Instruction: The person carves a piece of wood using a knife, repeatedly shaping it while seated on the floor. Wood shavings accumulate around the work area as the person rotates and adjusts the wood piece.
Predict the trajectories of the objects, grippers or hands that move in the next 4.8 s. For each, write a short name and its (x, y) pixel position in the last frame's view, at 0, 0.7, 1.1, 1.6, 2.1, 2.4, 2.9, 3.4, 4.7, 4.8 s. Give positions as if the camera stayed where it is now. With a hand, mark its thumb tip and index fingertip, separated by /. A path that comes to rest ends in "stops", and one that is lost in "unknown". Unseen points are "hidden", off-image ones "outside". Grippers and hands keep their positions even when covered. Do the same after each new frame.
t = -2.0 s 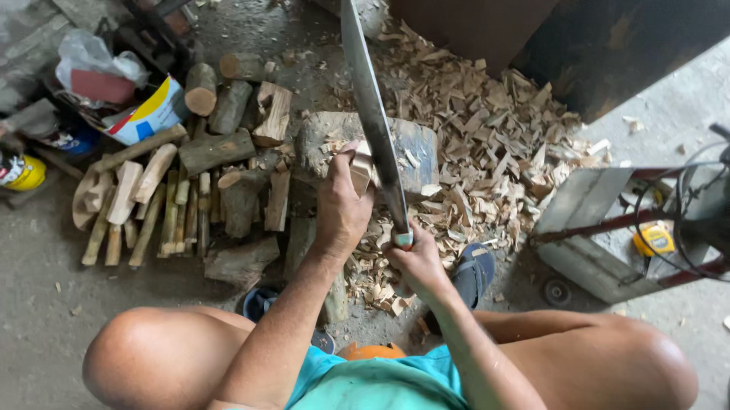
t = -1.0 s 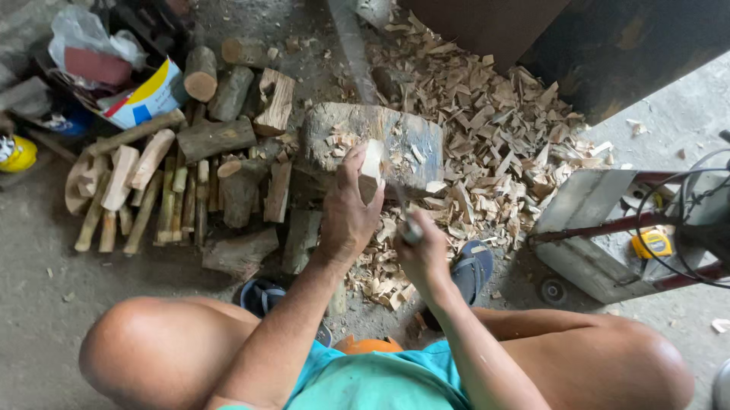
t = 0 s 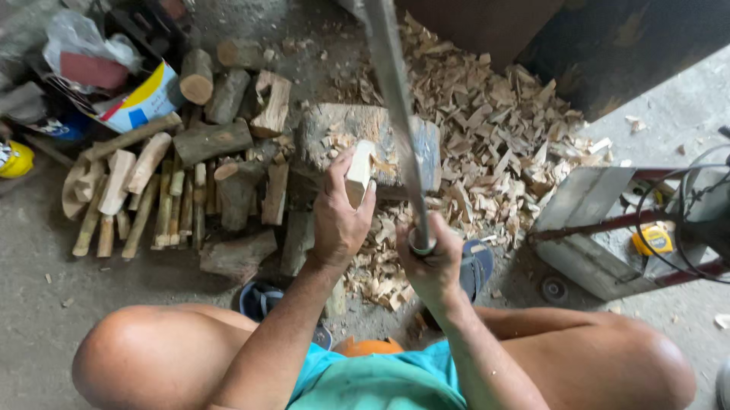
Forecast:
long machete knife: (401, 120) (362, 130) (394, 121) (390, 117) (387, 142) (375, 124) (366, 122) (362, 150) (380, 129) (379, 126)
pale curved carved wood piece: (359, 171) (356, 177) (343, 177) (359, 173) (348, 179) (355, 183) (348, 180) (335, 180) (377, 208) (379, 210)
left hand: (372, 183)/(349, 155) (371, 183)/(346, 158) (350, 189)/(329, 163) (370, 186)/(350, 163) (359, 188)/(338, 165) (365, 191)/(346, 168) (355, 192)/(334, 170) (343, 188)/(319, 168) (363, 205)/(393, 197) (369, 220)/(394, 196)
right hand: (405, 229)/(411, 235) (397, 229)/(397, 220) (394, 231)/(401, 232) (396, 230)/(404, 230) (403, 239)/(404, 229) (398, 231)/(400, 225) (395, 232)/(392, 224) (387, 240)/(387, 232) (384, 247)/(386, 235) (384, 247)/(385, 235)

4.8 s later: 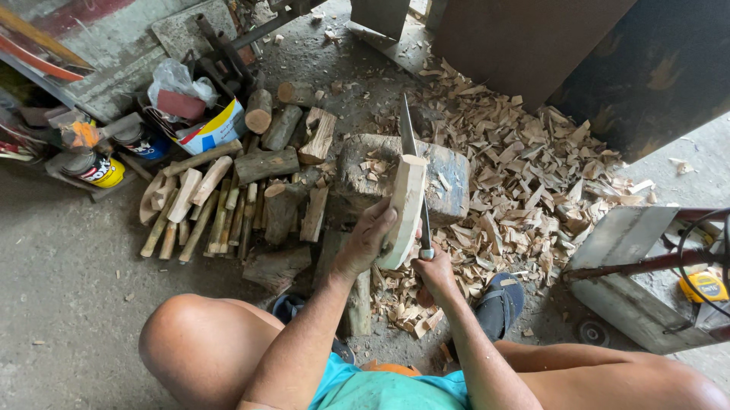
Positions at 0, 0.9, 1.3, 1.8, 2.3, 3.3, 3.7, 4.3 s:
long machete knife: (412, 154) (417, 187) (415, 176) (419, 187) (411, 150) (397, 162) (416, 179) (403, 179)
pale curved carved wood piece: (404, 212) (423, 241) (411, 231) (400, 228) (392, 225) (383, 230) (374, 219) (375, 222)
left hand: (394, 217)/(418, 204) (412, 273)/(423, 232) (398, 248)/(421, 221) (389, 213)/(411, 226) (387, 198)/(403, 215) (387, 202)/(393, 221) (367, 193)/(388, 205) (364, 195)/(387, 209)
right hand: (414, 265)/(416, 254) (411, 249)/(414, 245) (412, 258)/(414, 244) (413, 256)/(420, 246) (422, 240)/(430, 249) (427, 251)/(425, 248) (424, 255)/(427, 238) (412, 254)/(414, 243)

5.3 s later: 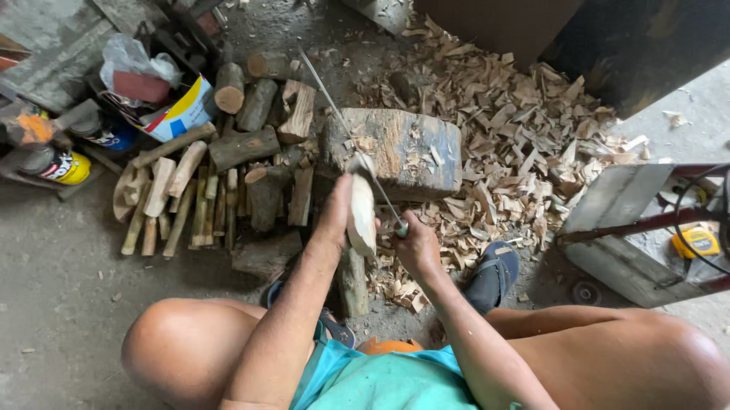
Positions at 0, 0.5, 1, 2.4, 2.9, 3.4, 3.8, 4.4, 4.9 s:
long machete knife: (358, 148) (368, 150) (381, 156) (394, 157) (393, 161) (391, 158) (400, 160) (368, 130) (382, 144)
pale curved carved wood piece: (362, 211) (363, 212) (370, 220) (387, 201) (372, 208) (362, 206) (353, 170) (366, 166) (361, 168)
left hand: (346, 177)/(362, 183) (348, 174)/(362, 175) (358, 175)/(373, 180) (399, 222)/(392, 178) (360, 210)/(359, 173) (344, 196)/(354, 172) (359, 183)/(347, 154) (368, 183)/(354, 160) (374, 189)/(356, 152)
right hand: (400, 232)/(399, 227) (401, 234)/(401, 231) (405, 240)/(403, 224) (400, 239)/(401, 231) (396, 238)/(401, 232) (397, 235)/(397, 233) (401, 246)/(406, 227) (404, 234)/(404, 234) (401, 250)/(398, 224)

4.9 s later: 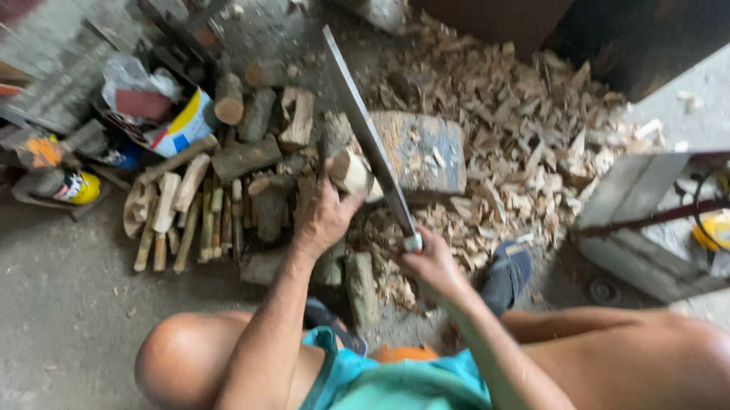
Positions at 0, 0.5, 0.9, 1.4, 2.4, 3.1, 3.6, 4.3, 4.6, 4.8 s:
long machete knife: (375, 148) (374, 139) (356, 163) (424, 131) (372, 125) (357, 142) (394, 151) (426, 162) (424, 160) (420, 159)
pale curved carved wood piece: (354, 174) (357, 174) (363, 196) (373, 177) (360, 172) (364, 178) (360, 170) (347, 165) (344, 164) (341, 162)
left hand: (368, 195)/(348, 158) (363, 194)/(339, 162) (330, 195)/(354, 187) (368, 175)/(360, 139) (362, 183)/(347, 159) (363, 183)/(351, 164) (359, 180)/(344, 162) (342, 165)/(306, 148) (326, 165)/(304, 146) (331, 164)/(302, 147)
right hand: (399, 255)/(395, 229) (394, 244)/(394, 227) (405, 248)/(407, 246) (424, 249)/(431, 246) (399, 241)/(403, 237) (400, 240)/(400, 239) (405, 241)/(407, 223) (417, 243)/(423, 235) (418, 244)/(421, 231) (416, 246)/(421, 222)

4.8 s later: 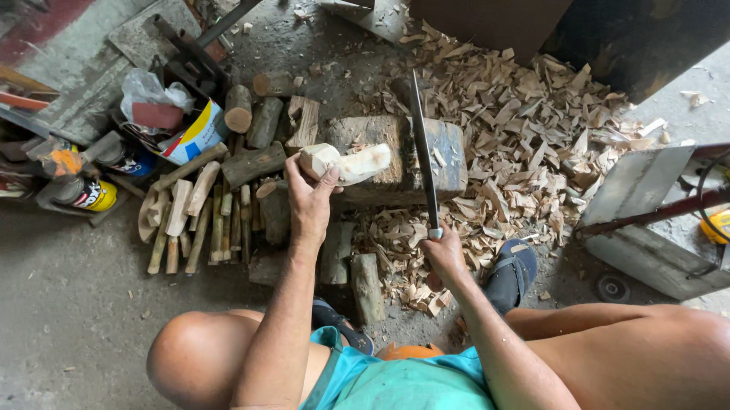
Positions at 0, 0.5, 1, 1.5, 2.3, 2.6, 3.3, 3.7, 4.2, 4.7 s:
long machete knife: (424, 159) (432, 158) (421, 153) (427, 158) (392, 164) (408, 150) (387, 138) (427, 125) (443, 113) (409, 122)
pale curved carved wood piece: (346, 164) (359, 184) (365, 188) (361, 179) (342, 165) (344, 157) (346, 150) (342, 163) stops
left hand: (336, 166)/(308, 150) (334, 201)/(330, 188) (366, 213)/(373, 195) (352, 185)/(361, 177) (332, 170)/(335, 164) (324, 148)/(328, 143) (337, 139)/(318, 134) (333, 147)/(315, 143) (330, 144)/(317, 142) (328, 142)/(315, 140)
right hand: (423, 245)/(428, 221) (428, 243)/(433, 229) (418, 238)/(423, 227) (421, 241)/(427, 230) (419, 243)/(420, 238) (422, 244)/(423, 231) (418, 223)/(417, 221) (422, 220)/(428, 227) (426, 212)/(431, 211) (418, 219)/(422, 218)

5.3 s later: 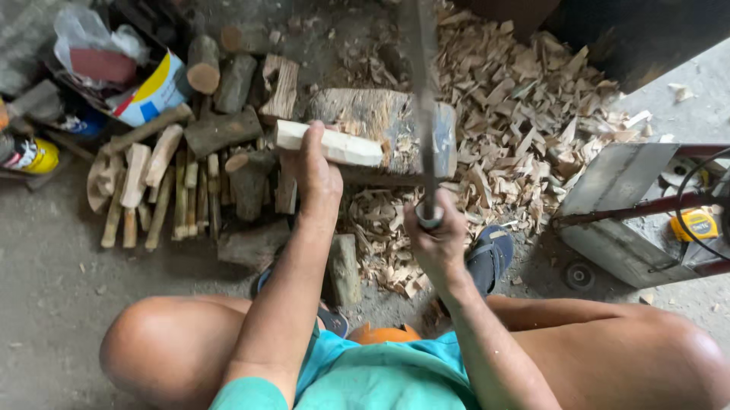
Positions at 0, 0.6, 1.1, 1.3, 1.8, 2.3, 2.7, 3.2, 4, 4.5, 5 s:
long machete knife: (425, 102) (452, 97) (407, 103) (491, 97) (451, 108) (394, 138) (399, 128) (399, 145) (390, 135) (391, 130) (395, 130)
pale curved carved wood piece: (331, 143) (331, 140) (334, 147) (333, 152) (334, 161) (327, 164) (331, 175) (340, 161) (341, 179) (334, 164) (335, 163)
left hand: (316, 131)/(298, 127) (318, 132)/(305, 126) (325, 134)/(304, 121) (326, 142)/(304, 130) (326, 157)/(304, 141) (309, 159)/(272, 137) (322, 181)/(283, 150) (339, 178)/(322, 157) (341, 176)/(327, 168) (333, 179)/(321, 168) (331, 171)/(318, 162)
right hand: (412, 207)/(420, 210) (415, 204)/(422, 207) (407, 218)/(405, 198) (410, 203)/(406, 203) (414, 210)/(418, 215) (392, 235)/(399, 230) (397, 228)/(405, 209) (402, 235)/(407, 226) (401, 230)/(402, 222) (395, 247)/(394, 239) (387, 229)/(392, 220)

